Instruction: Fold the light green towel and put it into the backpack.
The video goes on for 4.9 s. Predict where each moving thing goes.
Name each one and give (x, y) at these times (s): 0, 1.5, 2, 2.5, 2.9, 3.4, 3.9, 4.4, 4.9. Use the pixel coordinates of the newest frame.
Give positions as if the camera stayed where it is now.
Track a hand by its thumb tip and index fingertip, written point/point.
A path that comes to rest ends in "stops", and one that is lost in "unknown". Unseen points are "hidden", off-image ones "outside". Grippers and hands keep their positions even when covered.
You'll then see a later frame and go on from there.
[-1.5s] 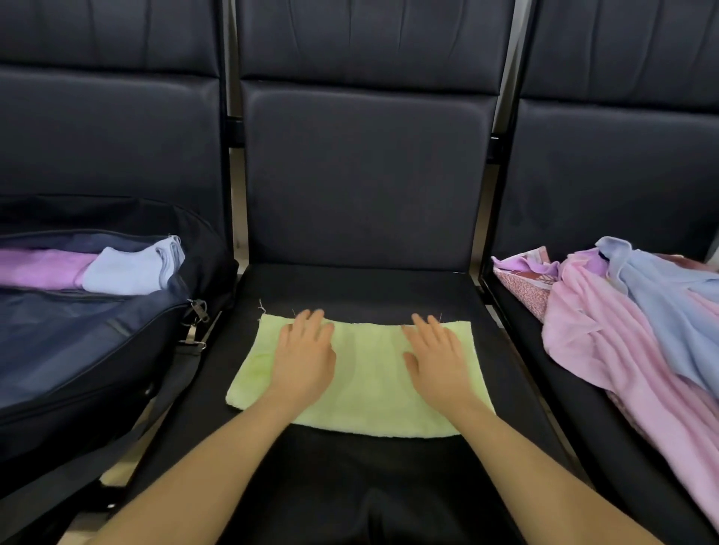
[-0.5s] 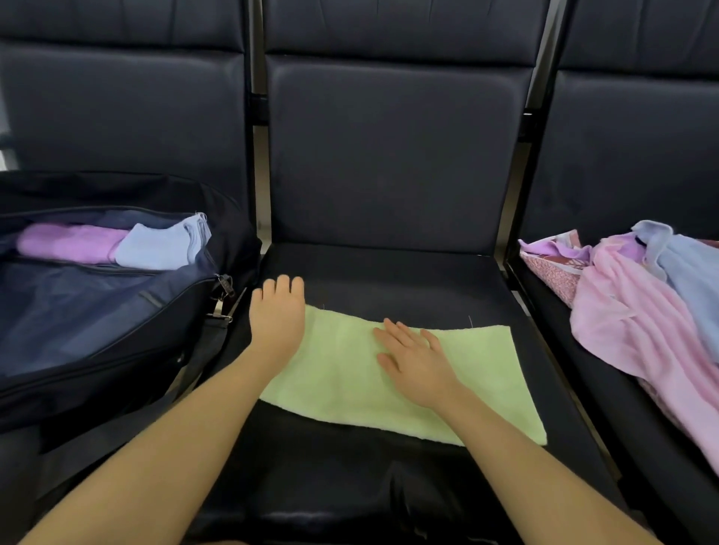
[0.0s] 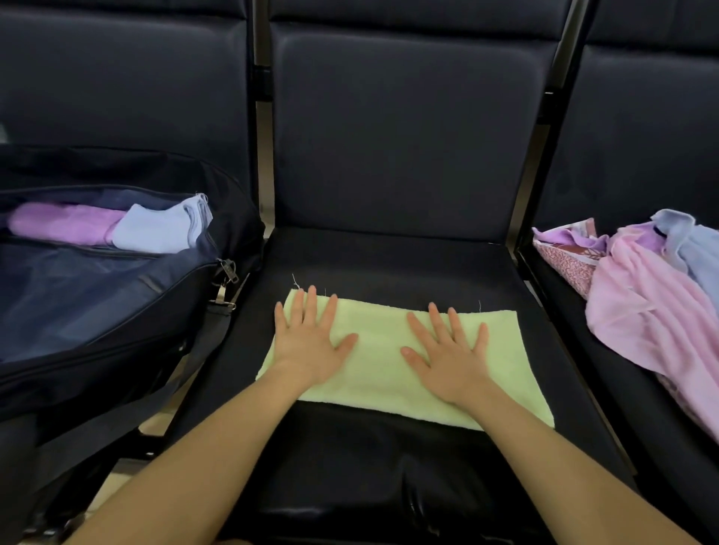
light green towel: (388, 360) (410, 372) (394, 364) (382, 352) (380, 354) (378, 363) (379, 357) (381, 345) (388, 348)
left hand: (353, 330)/(332, 290) (419, 332)/(422, 306) (375, 351)/(372, 319) (372, 357)/(366, 331) (323, 418)/(327, 406) (306, 402)/(308, 388) (355, 418)/(355, 385) (379, 399)/(356, 373) (346, 354)/(346, 341)
right hand: (405, 345)/(411, 310) (458, 352)/(445, 339) (422, 337)/(409, 327) (396, 367)/(398, 331) (405, 388)/(408, 383) (396, 409)/(391, 400) (404, 404)/(397, 381) (422, 371)/(422, 372) (428, 376)/(426, 365)

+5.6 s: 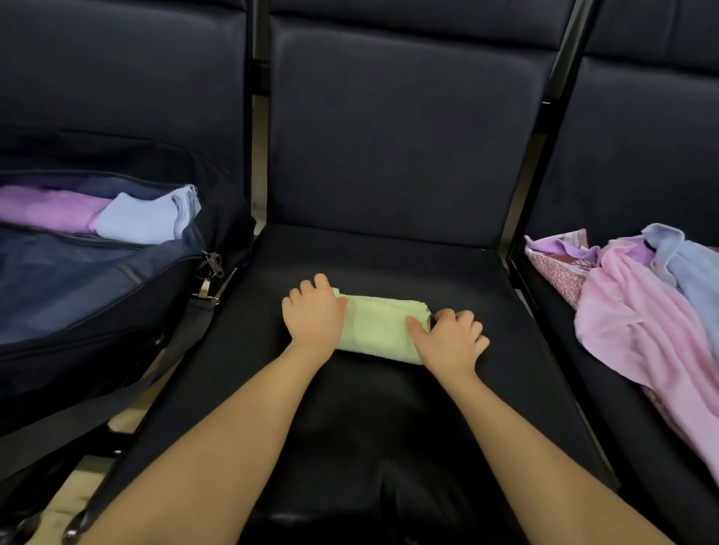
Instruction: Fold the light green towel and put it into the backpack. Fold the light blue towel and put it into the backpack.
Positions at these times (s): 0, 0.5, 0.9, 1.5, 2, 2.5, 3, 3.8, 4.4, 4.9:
light green towel: (380, 328) (366, 339) (321, 307) (97, 219) (112, 244) (117, 255) (133, 254) (90, 261) stops
light blue towel: (694, 275) (694, 275) (694, 275) (694, 275) (694, 275) (694, 275) (694, 275) (694, 275) (694, 275) outside
left hand: (339, 293)/(318, 283) (325, 312)/(315, 295) (273, 285)/(252, 277) (50, 218)/(14, 201) (80, 222)/(66, 222) (101, 235)/(85, 220) (135, 242)/(139, 217) (320, 259)/(330, 220) (713, 360)/(715, 332) outside
right hand: (413, 316)/(439, 316) (394, 329)/(423, 330) (362, 291)/(379, 300) (137, 191)/(176, 196) (145, 248)/(159, 228) (162, 263)/(156, 227) (148, 239)/(162, 213) (381, 271)/(384, 237) outside outside

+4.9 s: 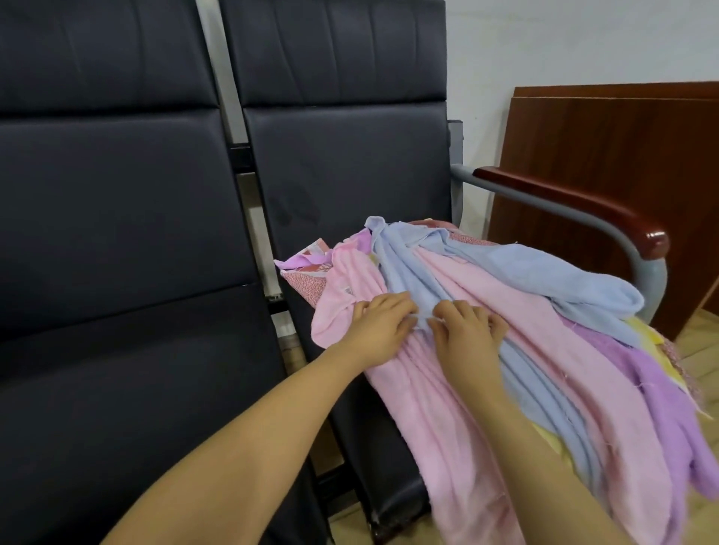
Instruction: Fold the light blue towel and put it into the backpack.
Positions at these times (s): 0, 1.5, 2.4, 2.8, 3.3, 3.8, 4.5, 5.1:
light blue towel: (500, 354) (116, 357) (53, 536) (91, 529) (71, 499) (43, 497) outside outside
left hand: (412, 314)/(417, 309) outside/(21, 35) outside (101, 486)/(128, 448) (40, 446)/(55, 450) (36, 429)/(23, 447) outside outside
right hand: (438, 325)/(440, 328) outside/(193, 15) outside/(11, 332) (158, 472)/(160, 440) (98, 429)/(100, 414) (117, 403)/(120, 417) outside (67, 405)/(59, 419)

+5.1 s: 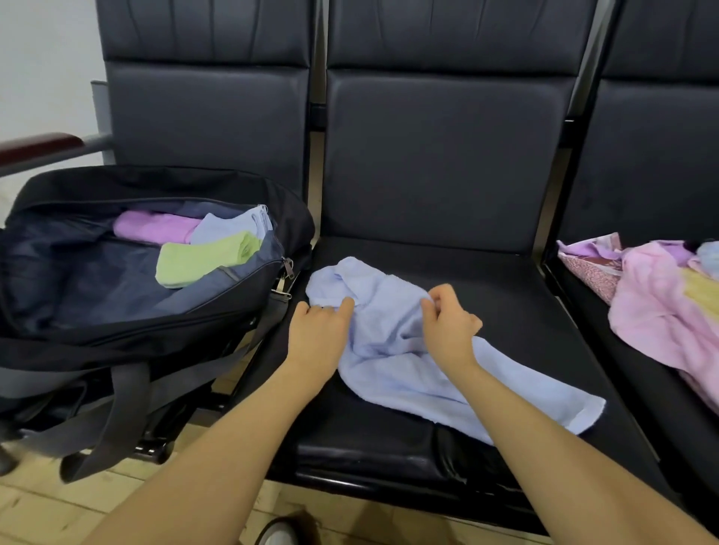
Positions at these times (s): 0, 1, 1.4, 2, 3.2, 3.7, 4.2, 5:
light blue towel: (404, 354) (420, 368) (437, 372) (471, 370) (462, 361) (457, 360) (461, 271) (448, 279)
left hand: (317, 358)/(331, 329) (362, 308)/(371, 284) (392, 295)/(397, 285) (466, 288)/(473, 302) (449, 290)/(437, 308) (368, 241)/(382, 215) (335, 74)/(375, 45) (307, 124)/(324, 75)
right hand: (432, 301)/(429, 308) (427, 357)/(446, 335) (480, 307)/(471, 316) (487, 284)/(485, 269) (489, 284)/(487, 299) (558, 239)/(565, 227) (699, 50)/outside (702, 89)/(674, 81)

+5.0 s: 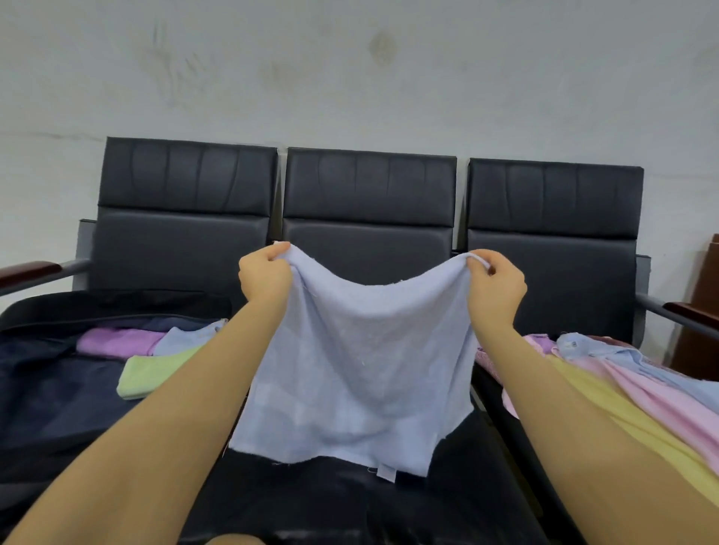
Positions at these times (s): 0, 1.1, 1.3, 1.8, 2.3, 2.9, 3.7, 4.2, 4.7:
light blue towel: (365, 371) (370, 360) (367, 366) (357, 384) (378, 336) (373, 388) (378, 300) (377, 394) (374, 424)
left hand: (270, 273)/(282, 244) (255, 236)/(256, 247) (250, 234)/(247, 234) (242, 258)/(257, 249) (241, 206)/(257, 214) (262, 247)/(268, 252) (296, 250)/(297, 249) (285, 343)/(284, 348) (292, 373)/(295, 372)
right hand: (478, 261)/(467, 256) (491, 251)/(497, 230) (496, 250)/(487, 245) (493, 268)/(483, 265) (526, 205)/(516, 202) (512, 271)/(499, 267) (472, 263)/(470, 260) (475, 346)/(471, 345) (453, 381)/(450, 383)

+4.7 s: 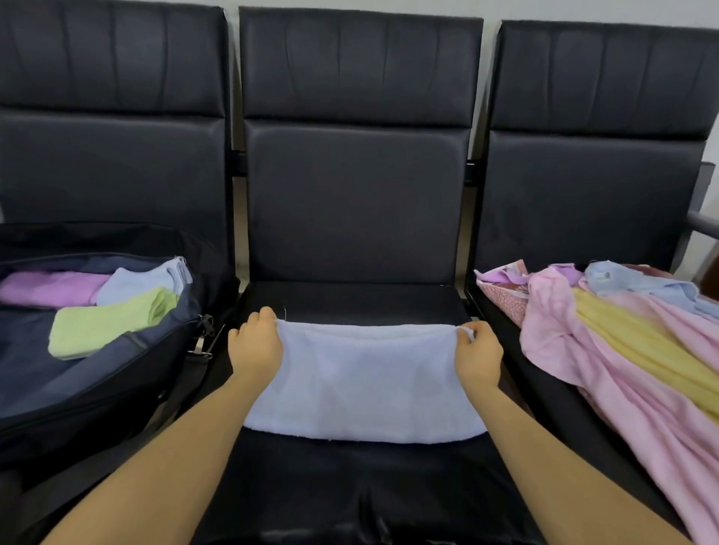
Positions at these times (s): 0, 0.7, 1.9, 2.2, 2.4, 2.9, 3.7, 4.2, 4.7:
light blue towel: (368, 382) (365, 374) (320, 398) (330, 400) (367, 402) (374, 399) (348, 381) (349, 382) (348, 376)
left hand: (265, 325)/(269, 322) (339, 364)/(333, 336) (251, 361)/(263, 331) (295, 355)/(306, 345) (342, 343)/(349, 344) (344, 368)/(351, 351) (328, 385)/(323, 354) (335, 413)/(343, 386) (338, 423)/(334, 403)
right hand: (466, 329)/(461, 330) (399, 355)/(404, 326) (326, 402)/(325, 371) (352, 396)/(346, 372) (396, 387)/(390, 371) (394, 365)/(387, 348) (357, 357)/(369, 345) (381, 392)/(368, 369) (373, 410)/(385, 416)

